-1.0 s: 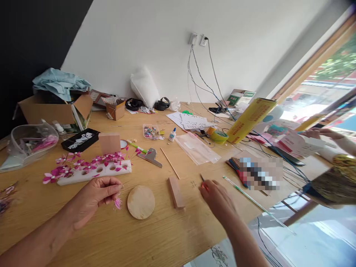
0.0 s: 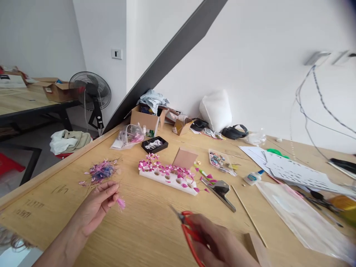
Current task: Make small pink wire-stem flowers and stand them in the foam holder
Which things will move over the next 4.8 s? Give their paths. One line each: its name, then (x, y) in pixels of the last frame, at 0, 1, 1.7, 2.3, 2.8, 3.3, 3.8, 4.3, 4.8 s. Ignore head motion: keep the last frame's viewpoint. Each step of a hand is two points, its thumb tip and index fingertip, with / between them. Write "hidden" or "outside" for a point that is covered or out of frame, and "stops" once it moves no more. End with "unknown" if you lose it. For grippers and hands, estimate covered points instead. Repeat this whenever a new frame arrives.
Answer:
pink thread flower on wire stem: (121, 203) (98, 191) (98, 189) hidden hidden (355, 255) hidden hidden hidden
red-handled scissors: (191, 233) (111, 189) (114, 185) (249, 239) outside outside stops
left hand: (122, 188)/(118, 186) (100, 178)/(99, 180) (100, 176)/(100, 178) unknown
right hand: (194, 243)/(186, 235) (111, 190)/(115, 193) (113, 184)/(116, 188) (246, 234)/(248, 244) outside outside/(324, 240) (331, 260)/(311, 249) (271, 240)/(269, 250) (256, 229)/(253, 240)

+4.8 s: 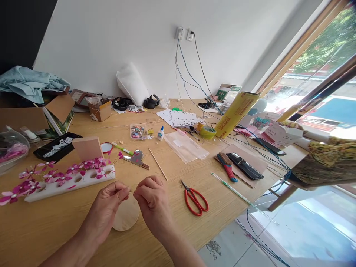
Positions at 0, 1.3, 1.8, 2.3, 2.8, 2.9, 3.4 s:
pink thread flower on wire stem: hidden (142, 188) (146, 185) (131, 196) (125, 190) (106, 187) (99, 214)
left hand: (131, 188)/(127, 195) (126, 196)/(130, 202) (129, 204)/(132, 208) (133, 197)/(132, 206) (122, 197)/(121, 200) (104, 196)/(103, 193) (95, 224)/(97, 221)
right hand: (135, 190)/(133, 201) (129, 201)/(132, 191) (139, 186)/(141, 190) (134, 187)/(135, 193) (139, 183)/(140, 183) (134, 207)/(136, 191) (130, 235)/(136, 192)

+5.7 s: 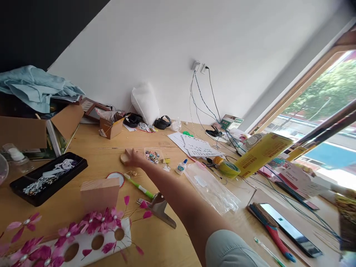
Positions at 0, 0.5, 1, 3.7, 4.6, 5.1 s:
right hand: (125, 159)/(128, 153) (209, 180)/(209, 176) (213, 211)/(217, 199) unknown

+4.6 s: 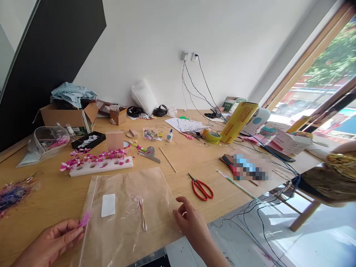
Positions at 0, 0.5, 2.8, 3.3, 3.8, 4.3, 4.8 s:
pink thread flower on wire stem: (85, 219) (119, 202) hidden hidden hidden hidden (127, 199)
clear plastic zip bag: (129, 214) (139, 191) stops
small white glue bottle: (170, 136) (170, 136) (165, 140) (151, 167) (150, 172) (150, 177) (155, 175)
blue-tipped glue cap: (171, 131) (171, 131) (171, 129) (158, 158) hidden hidden hidden
wooden cotton swab: (142, 214) (142, 204) stops
left hand: (84, 228)/(84, 231) (113, 209)/(106, 216) unknown
right hand: (176, 210)/(174, 204) (171, 200)/(169, 204) (164, 136)/(165, 134) (146, 163)/(156, 159) (150, 170)/(153, 170) (153, 168)/(157, 168) (157, 166)/(163, 167)

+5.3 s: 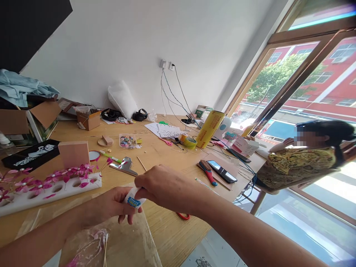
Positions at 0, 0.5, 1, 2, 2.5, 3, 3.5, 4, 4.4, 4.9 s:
small white glue bottle: (133, 200) (131, 189) (146, 175) (153, 178) (156, 180) (160, 177) (159, 169) stops
blue-tipped glue cap: hidden (159, 155) (161, 157) (165, 160) stops
small white bottle plug: hidden (133, 182) (148, 171) hidden hidden hidden hidden hidden (173, 172) (173, 172)
left hand: (141, 208)/(141, 210) (137, 198)/(139, 195) (154, 182)/(151, 178) unknown
right hand: (136, 194)/(143, 195) (157, 159)/(156, 156) (162, 159)/(163, 155) (164, 174)/(161, 175) (166, 176)/(164, 178) (171, 175)/(167, 176) (170, 168)/(170, 169) unknown

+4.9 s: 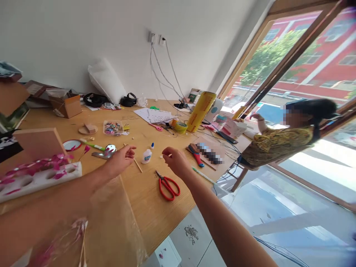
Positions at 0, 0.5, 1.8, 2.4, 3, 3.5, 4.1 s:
wooden cotton swab: (82, 245) (82, 246) (151, 149) hidden hidden hidden (152, 151)
left hand: (136, 159)/(136, 151) (47, 236)/(42, 251) (71, 232)/(87, 231) (149, 159)/(147, 155) stops
right hand: (163, 159)/(160, 158) outside/(86, 260) (158, 145)/(157, 150) (152, 149)/(150, 152) (152, 151)/(150, 153) (153, 150)/(150, 152) (160, 147)/(156, 149)

